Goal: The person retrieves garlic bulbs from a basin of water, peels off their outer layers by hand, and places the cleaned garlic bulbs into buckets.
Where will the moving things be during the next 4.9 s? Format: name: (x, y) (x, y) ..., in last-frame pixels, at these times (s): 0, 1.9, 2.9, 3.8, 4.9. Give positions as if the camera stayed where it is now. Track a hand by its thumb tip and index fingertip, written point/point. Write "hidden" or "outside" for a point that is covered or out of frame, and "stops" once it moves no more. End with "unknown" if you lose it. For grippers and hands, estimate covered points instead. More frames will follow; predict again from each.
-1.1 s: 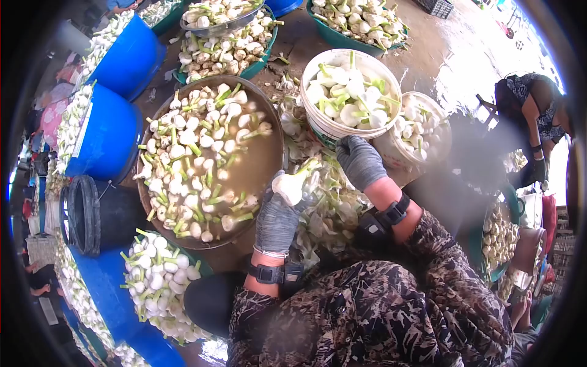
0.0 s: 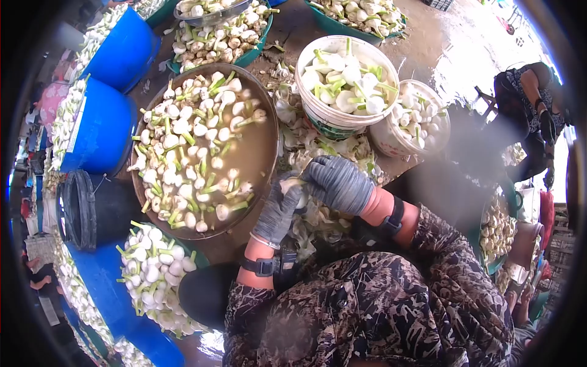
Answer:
white garlic bulb with green stem: hidden (248, 171) (291, 169) (297, 184) (301, 184)
left hand: (302, 192)/(295, 172) (234, 195)/(226, 189) (298, 178)/(285, 161) (294, 182)/(303, 170) (310, 195)/(299, 167)
right hand: (306, 186)/(310, 175) (242, 177)/(236, 170) (306, 169)/(311, 163) (313, 180)/(313, 170) (312, 172)/(317, 167)

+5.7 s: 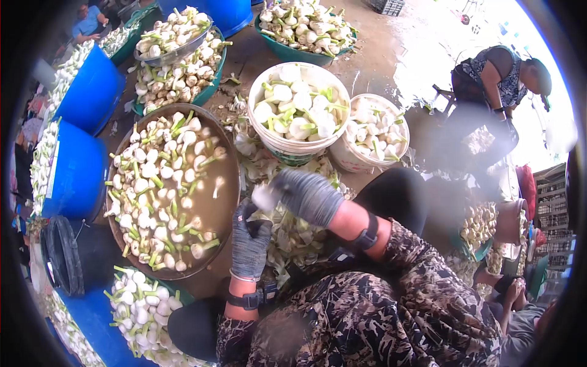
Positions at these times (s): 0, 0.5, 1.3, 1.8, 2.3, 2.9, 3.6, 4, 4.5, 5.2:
small garlic bulb with short stem: (219, 182) (219, 182) (235, 210) (255, 211) (253, 215) (256, 214) (255, 220) (263, 228) (260, 217) hidden
left hand: (268, 222)/(250, 201) (235, 218)/(229, 206) (231, 216)/(225, 202) (260, 214)/(249, 203) (258, 217)/(246, 208) (263, 215)/(249, 208) (262, 221)/(254, 203) (271, 234)/(263, 208) (259, 222)/(255, 204) (265, 220)/(250, 203)
right hand: (283, 188)/(282, 181) (236, 178)/(235, 169) (229, 202)/(225, 203) (271, 211)/(275, 205) (266, 215)/(271, 210) (270, 212)/(274, 207) (272, 213)/(269, 202) (272, 221)/(273, 215) (273, 209)/(273, 202) (353, 121)/(353, 113)

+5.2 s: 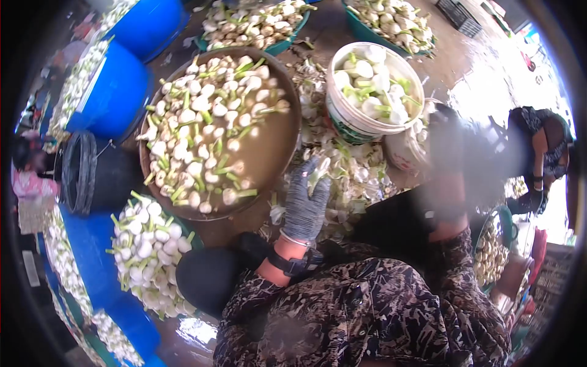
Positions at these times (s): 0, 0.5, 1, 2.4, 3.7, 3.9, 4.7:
white garlic bulb with green stem: hidden hidden hidden hidden (322, 165) (321, 170) (309, 168)
left hand: (327, 181)/(316, 161) (288, 178)/(289, 166) (322, 177)/(322, 168) (307, 174)/(311, 167) (319, 172)/(311, 157) (319, 177)/(312, 160) (309, 175)/(300, 159)
right hand: (432, 119)/(433, 111) (367, 158)/(369, 150) (432, 135)/(430, 123) (349, 169)/(343, 157) (344, 165)/(346, 159) (339, 170)/(344, 164) (325, 171)/(334, 163)

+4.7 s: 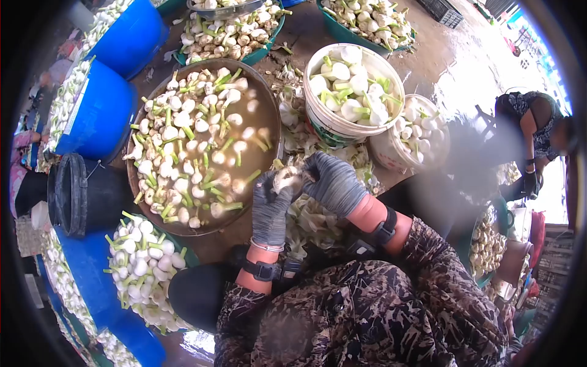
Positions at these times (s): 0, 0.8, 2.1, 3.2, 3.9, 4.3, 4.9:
white garlic bulb with green stem: (288, 180) (302, 184) hidden hidden hidden hidden hidden
white garlic bulb with green stem: hidden hidden hidden (294, 173) (283, 177) (284, 174) (284, 180)
left hand: (289, 187)/(279, 171) (314, 194)/(302, 167) (282, 188)/(274, 172) (295, 177)/(287, 165) (290, 184)/(275, 174) (290, 180)/(280, 167) (274, 188)/(276, 166)
right hand: (304, 182)/(312, 172) (313, 178)/(319, 169) (302, 116)/(301, 98) (315, 170)/(317, 166) (303, 174)/(307, 169) (308, 168)/(312, 169) (329, 143)/(329, 137)

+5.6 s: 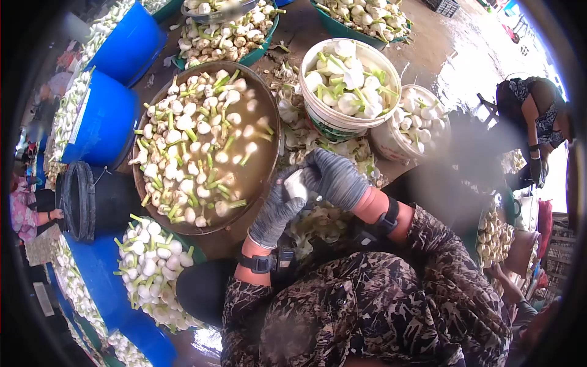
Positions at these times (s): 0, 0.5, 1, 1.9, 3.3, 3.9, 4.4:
white garlic bulb with green stem: (296, 186) (286, 187) (329, 114) hidden hidden hidden hidden
large garlic bulb with green stem: hidden hidden hidden (260, 149) (269, 175) (279, 171) (282, 170)
left hand: (309, 199)/(301, 168) (269, 175)/(290, 160) (318, 204)/(313, 185) (238, 177)/(259, 165) (262, 181)/(271, 165) (290, 176)/(274, 162) (292, 177)/(280, 162)
right hand: (306, 176)/(309, 170) (303, 187)/(306, 184) (344, 113)/(344, 106) (279, 152)/(275, 142) (310, 146)/(315, 144) (298, 168)/(305, 164) (302, 168)/(306, 161)

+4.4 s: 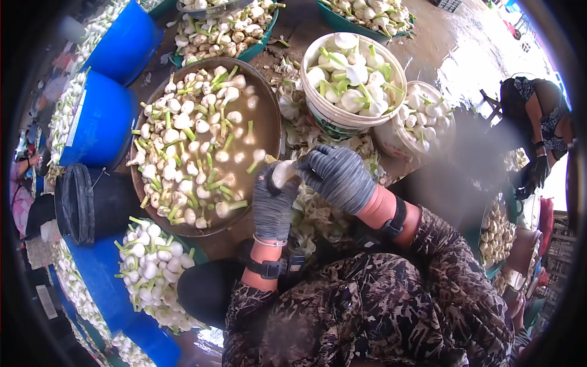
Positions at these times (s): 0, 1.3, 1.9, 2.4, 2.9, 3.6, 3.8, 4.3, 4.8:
large garlic bulb with green stem: (284, 172) (298, 195) (303, 200) (299, 188) (286, 191) (334, 100) hidden hidden hidden
white garlic bulb with green stem: hidden hidden hidden hidden hidden hidden hidden (241, 151) (289, 166)
left hand: (295, 180)/(282, 163) (312, 207)/(297, 165) (307, 210)/(300, 167) (313, 197)/(305, 167) (284, 184)/(283, 174) (250, 184)/(261, 184) (247, 186)/(259, 185) (235, 184)/(235, 176) (288, 174)/(282, 161)
right hand: (306, 171)/(310, 164) (307, 182)/(311, 177) (307, 185)/(311, 178) (313, 164)/(323, 162) (306, 178)/(310, 189) (321, 130)/(318, 130) (264, 133)/(267, 128) (240, 163)/(243, 147) (308, 168)/(308, 154)

